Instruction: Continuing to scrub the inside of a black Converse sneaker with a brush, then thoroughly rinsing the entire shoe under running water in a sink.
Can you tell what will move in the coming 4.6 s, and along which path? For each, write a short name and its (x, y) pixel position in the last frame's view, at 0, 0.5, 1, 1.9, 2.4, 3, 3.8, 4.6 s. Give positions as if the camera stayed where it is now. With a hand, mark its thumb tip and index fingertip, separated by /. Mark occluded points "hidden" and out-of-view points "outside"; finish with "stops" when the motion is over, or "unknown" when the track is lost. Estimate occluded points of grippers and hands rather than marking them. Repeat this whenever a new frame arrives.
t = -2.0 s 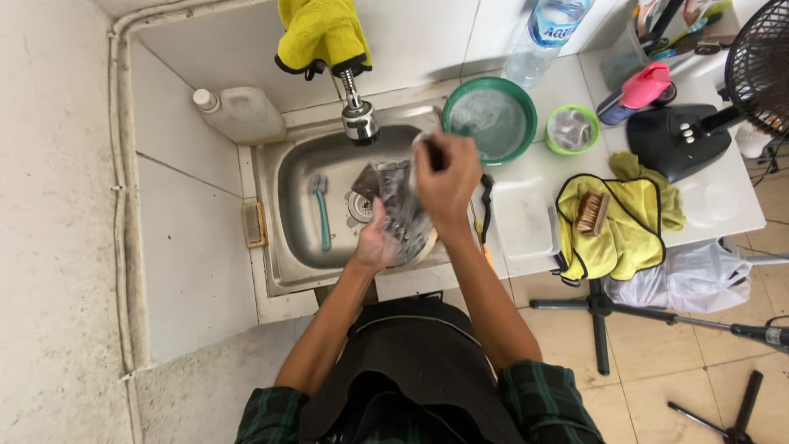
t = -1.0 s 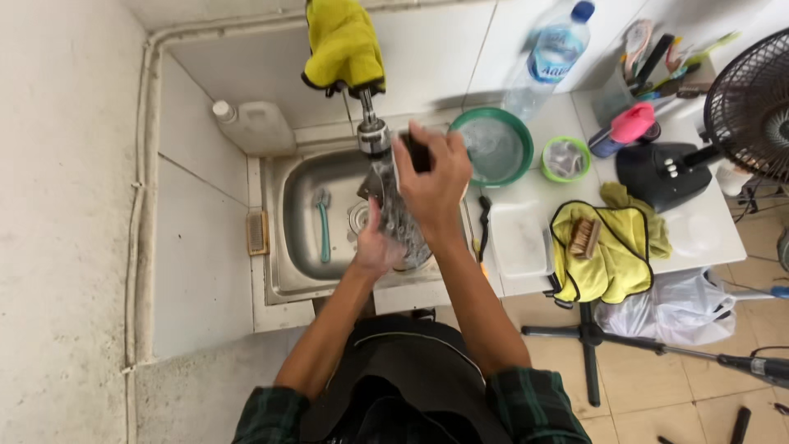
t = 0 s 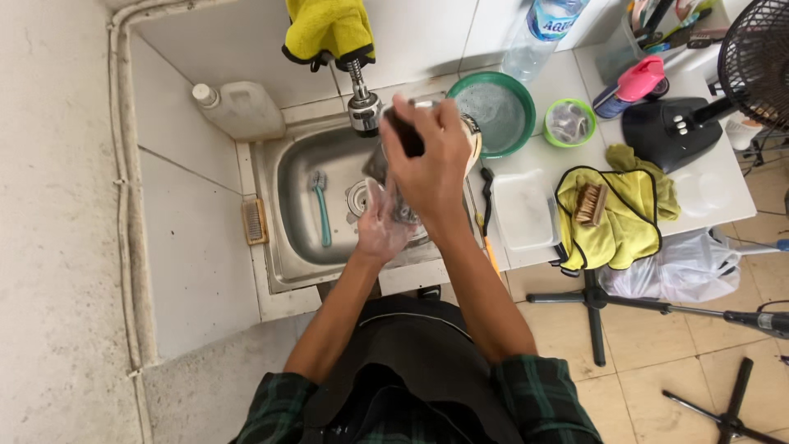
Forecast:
black Converse sneaker: (397, 191) (413, 165) (421, 211) (419, 236) (410, 230) (382, 202) (372, 207) (371, 215)
dark scrub brush with white bristles: (402, 133) (424, 216) (461, 202) (443, 202) (450, 224) (410, 187) (402, 194) (382, 213)
left hand: (364, 191)/(401, 172) (329, 183)/(377, 152) (424, 192)/(419, 187) (393, 202)/(429, 213) (420, 214)/(412, 220) (358, 237)/(362, 230) (379, 213)/(374, 220) (384, 195)/(391, 202)
right hand: (385, 129)/(395, 113) (404, 222)/(410, 219) (443, 219)/(454, 189) (429, 211)/(430, 191) (456, 207)/(449, 208) (392, 195)/(405, 184) (390, 200)/(401, 197) (368, 233)/(376, 204)

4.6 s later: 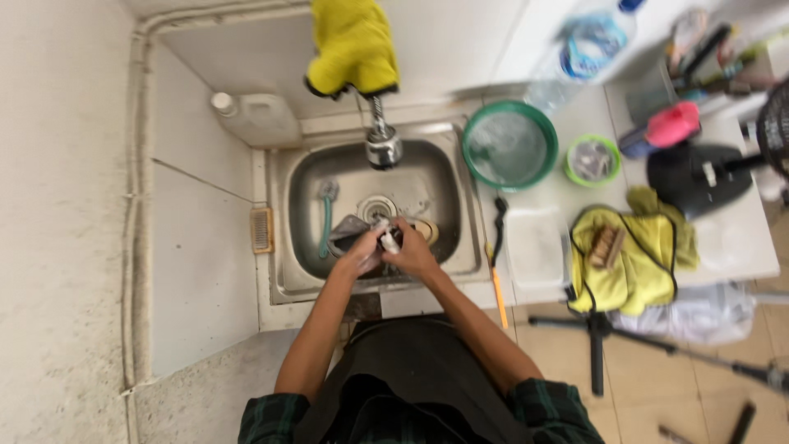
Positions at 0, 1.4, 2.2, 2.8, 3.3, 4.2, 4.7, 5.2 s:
black Converse sneaker: (380, 237) (383, 234) (364, 241) (362, 238) (362, 235) (363, 222) (354, 231) (362, 225)
dark scrub brush with white bristles: (391, 238) (347, 236) (385, 231) (371, 226) (357, 236) (334, 229) (372, 219) (339, 234)
left hand: (395, 218)/(402, 225) (341, 222)/(355, 225) (348, 239)/(347, 249) (340, 229)/(351, 246) (322, 216)/(331, 222) (326, 222)/(334, 226) (331, 245)/(327, 250) (330, 234)/(331, 241)
right hand: (375, 258)/(386, 228) (330, 236)/(343, 221) (377, 238)/(389, 227) (352, 233)/(369, 221) (345, 254)/(338, 231) (330, 216)/(341, 210) (366, 200)/(370, 202) (328, 218)/(335, 220)

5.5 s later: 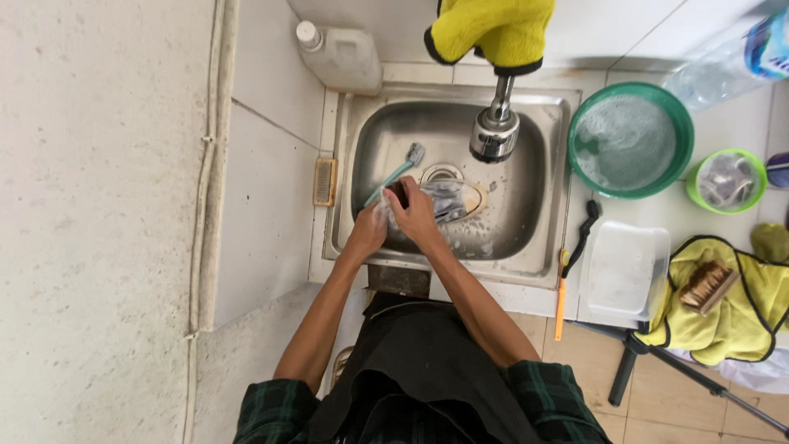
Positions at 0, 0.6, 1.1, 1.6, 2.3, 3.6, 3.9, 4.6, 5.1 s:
black Converse sneaker: (434, 201) (425, 210) (425, 212) (437, 221) (438, 206) (427, 209) (425, 210) (439, 209) (423, 207)
dark scrub brush with white bristles: (394, 199) (458, 203) (439, 210) (405, 204) (414, 194) (458, 212) (446, 217) (395, 196) (457, 219)
left hand: (392, 207)/(400, 205) (401, 213)/(406, 206) (406, 207)/(406, 200) (395, 198)/(400, 186) (407, 206)/(411, 209) (396, 191)/(406, 194) (394, 190)/(401, 197) (396, 205)/(392, 185) (399, 203)/(399, 193)
right hand: (386, 189)/(396, 184) (444, 203)/(455, 188) (423, 214)/(428, 192) (411, 185)/(407, 189) (412, 175)/(407, 172) (446, 224)/(446, 205) (431, 237)/(433, 214) (385, 189)/(396, 180) (447, 221)/(461, 210)

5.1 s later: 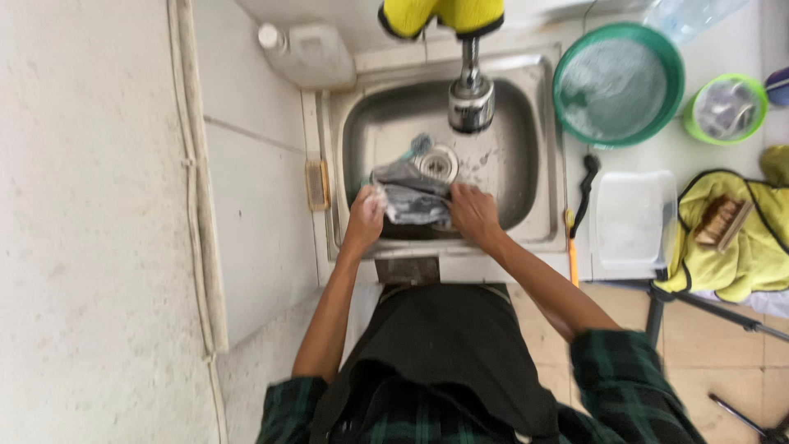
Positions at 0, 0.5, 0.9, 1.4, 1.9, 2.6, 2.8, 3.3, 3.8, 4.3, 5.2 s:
black Converse sneaker: (415, 196) (432, 198) (428, 189) (418, 191) (420, 197) (430, 174) (432, 174) (412, 170) stops
dark scrub brush with white bristles: (452, 201) (391, 191) (445, 201) (415, 185) (456, 199) (399, 174) (405, 169) (433, 169) (450, 173) (414, 171) (400, 168)
left hand: (391, 197)/(390, 187) (383, 188)/(390, 200) (391, 173)/(401, 190) (384, 195)/(388, 205) (386, 184)/(391, 202) (389, 173)/(398, 154) (408, 168)/(400, 183) (398, 163)/(390, 181) (402, 162)/(396, 189) (401, 167)/(410, 184) (393, 174)/(401, 163)
right hand: (443, 206)/(455, 192) (388, 182)/(408, 166) (439, 214)/(446, 200) (398, 189)/(412, 180) (444, 208)/(459, 193) (395, 160)/(398, 158) (406, 150)/(406, 151) (427, 180)/(430, 174) (440, 168)/(465, 157) (418, 151)/(427, 145) (384, 156)/(396, 148)

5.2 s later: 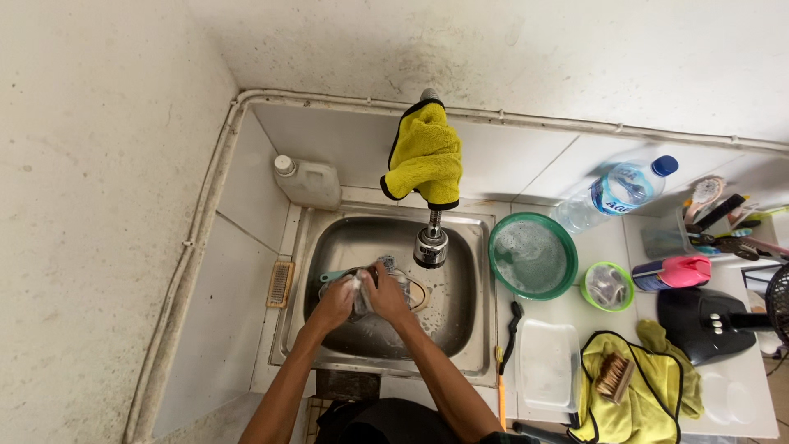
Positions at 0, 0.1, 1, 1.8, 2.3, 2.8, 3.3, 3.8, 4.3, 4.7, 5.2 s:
black Converse sneaker: (375, 294) (375, 295) (374, 298) (377, 296) (381, 299) (398, 314) (390, 290) (395, 295) (399, 304) (384, 314) (380, 305)
dark scrub brush with white bristles: (366, 285) (370, 288) (399, 285) hidden hidden hidden hidden hidden hidden (427, 303) (413, 319)
left hand: (358, 288)/(366, 280) (358, 296)/(361, 282) (368, 308)/(360, 320) (428, 302)/(430, 311) (365, 319)/(368, 331) (394, 339)/(393, 321) (433, 341)/(419, 310) (411, 311)/(411, 307) (402, 297)/(407, 293) (403, 304)/(399, 299) (424, 276)/(439, 282)
right hand: (356, 272)/(365, 267) (357, 282)/(368, 274) (392, 285)/(408, 275) (432, 186)/(438, 169) (403, 265)/(399, 250) (410, 272)/(408, 283) (404, 266)/(403, 277) (396, 278)/(393, 285) (427, 287)/(442, 279) (424, 304)/(430, 269) (406, 296)/(415, 299)

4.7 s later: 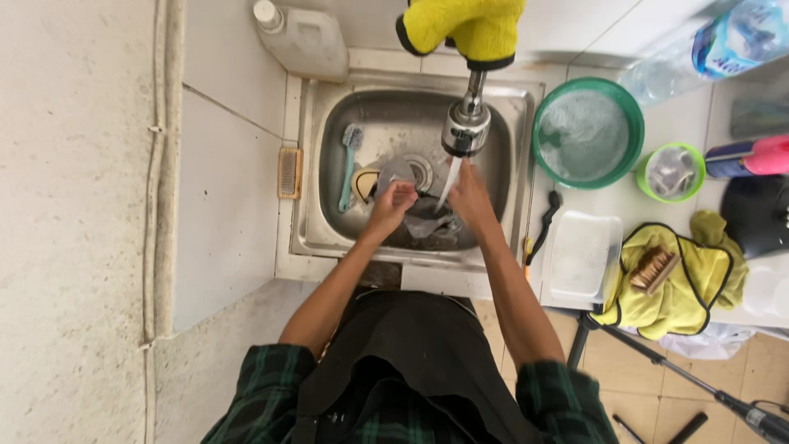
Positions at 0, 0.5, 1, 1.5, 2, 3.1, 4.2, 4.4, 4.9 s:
dark scrub brush with white bristles: (454, 187) (437, 207) (437, 205) (439, 193) (440, 204) (427, 198) (573, 205) (569, 199) (543, 205)
left hand: (426, 189)/(422, 182) (453, 157)/(470, 164) (443, 146)/(453, 162) (440, 148)/(457, 168) (455, 199)/(459, 174) (437, 191)/(438, 174) (564, 211)/(566, 187) (526, 207)/(529, 194) (375, 174)/(340, 178)
right hand: (450, 189)/(459, 148) (430, 180)/(441, 183) (433, 174)/(425, 178) (421, 186)/(435, 174) (436, 191)/(433, 182) (434, 178)/(432, 191) (541, 217)/(549, 209) (516, 223)/(529, 196) (407, 170)/(402, 182)

